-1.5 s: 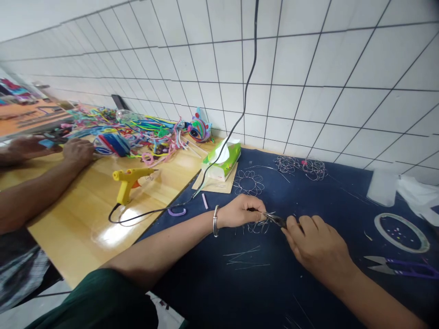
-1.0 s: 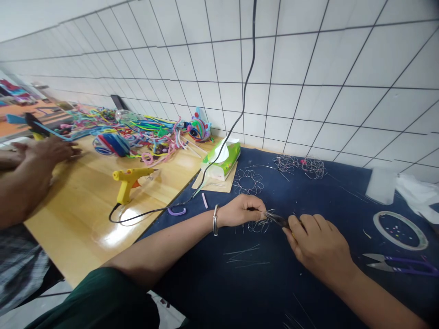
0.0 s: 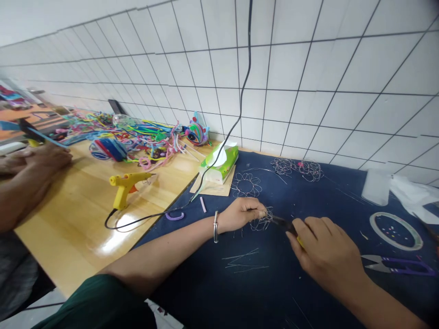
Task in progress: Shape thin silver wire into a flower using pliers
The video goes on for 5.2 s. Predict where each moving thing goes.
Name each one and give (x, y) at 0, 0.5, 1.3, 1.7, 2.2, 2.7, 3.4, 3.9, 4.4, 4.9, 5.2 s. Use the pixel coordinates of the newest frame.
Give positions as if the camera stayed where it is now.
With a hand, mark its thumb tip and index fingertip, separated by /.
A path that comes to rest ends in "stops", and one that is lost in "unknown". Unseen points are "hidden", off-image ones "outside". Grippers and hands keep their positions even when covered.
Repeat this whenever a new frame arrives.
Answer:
yellow-handled needle-nose pliers: (289, 227) (300, 218) (288, 228) (288, 231) (288, 232) (287, 231) (286, 230) stops
looped silver wire flower: (261, 220) (262, 225) (259, 230) (260, 231) (260, 232) (258, 231) (262, 233) stops
left hand: (266, 214)/(268, 217) (266, 221)/(266, 225) (266, 223)/(264, 228) (267, 224)/(265, 228) (266, 226)/(263, 229) (265, 223)/(263, 227) stops
right hand: (294, 236)/(295, 222) (298, 226)/(299, 216) (292, 234)/(290, 226) (289, 236)/(285, 228) (288, 239)/(286, 228) (290, 238)/(289, 228) (290, 239)/(290, 225) stops

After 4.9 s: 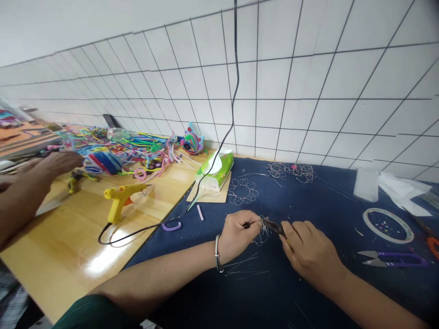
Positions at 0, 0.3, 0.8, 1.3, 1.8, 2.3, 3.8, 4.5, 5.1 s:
right hand: (285, 239)/(282, 224) (285, 238)/(283, 224) (287, 238)/(284, 224) (288, 238)/(283, 234) (287, 238)/(282, 233) stops

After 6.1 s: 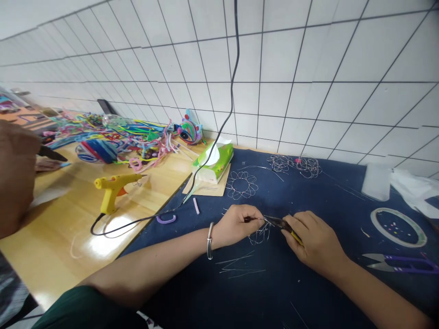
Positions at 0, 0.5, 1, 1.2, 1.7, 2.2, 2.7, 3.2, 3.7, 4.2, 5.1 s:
looped silver wire flower: (259, 232) (259, 230) (260, 227) (260, 223) (260, 219) (261, 223) (259, 227) (257, 233) stops

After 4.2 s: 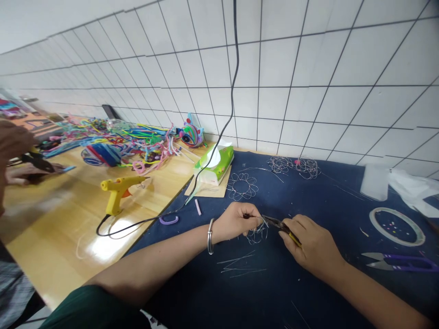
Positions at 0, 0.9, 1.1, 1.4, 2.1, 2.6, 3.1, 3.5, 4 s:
yellow-handled needle-nose pliers: (285, 228) (283, 227) (282, 227) (281, 228) (283, 230) (298, 226) (304, 221) (300, 220) (305, 216)
looped silver wire flower: (257, 232) (256, 233) (255, 234) (253, 238) (255, 239) (269, 232) (291, 231) (285, 235) (287, 239)
left hand: (262, 220)/(259, 225) (260, 223)/(259, 228) (260, 225)/(260, 230) (258, 229)/(258, 233) (263, 227)/(261, 232) (275, 221)/(272, 225) (293, 218)/(292, 222) (290, 220)/(287, 225) (290, 230)/(289, 230)
right hand: (285, 234)/(283, 225) (287, 234)/(284, 222) (288, 234)/(285, 221) (288, 235)/(283, 224) (287, 235)/(285, 228) (291, 236)/(293, 225) (298, 232)/(301, 219) (298, 227)/(297, 217) (302, 221)/(298, 213)

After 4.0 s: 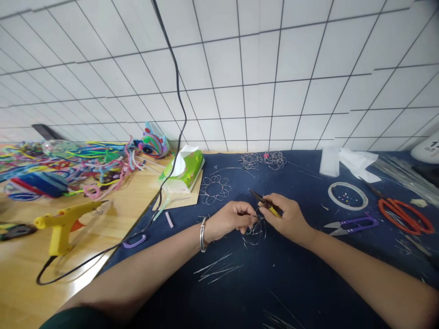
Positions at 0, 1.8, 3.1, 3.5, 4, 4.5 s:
yellow-handled needle-nose pliers: (268, 204) (253, 189) (260, 189) (259, 191) (260, 188) (260, 186)
looped silver wire flower: (254, 229) (250, 215) (251, 217) (249, 219) stops
right hand: (265, 209)/(261, 203) (253, 194)/(247, 193) (258, 196)/(253, 193) stops

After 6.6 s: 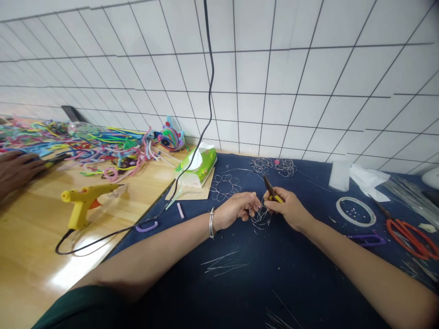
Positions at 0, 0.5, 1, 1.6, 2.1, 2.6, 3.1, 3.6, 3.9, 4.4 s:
left hand: (255, 194)/(261, 206) (255, 194)/(258, 201) (260, 199)/(258, 204) (260, 200)/(259, 204) (259, 197)/(259, 202) (261, 202)/(262, 198) (261, 208)/(264, 199) (261, 208)/(264, 203) (260, 207)/(263, 204) (262, 216)/(262, 206)

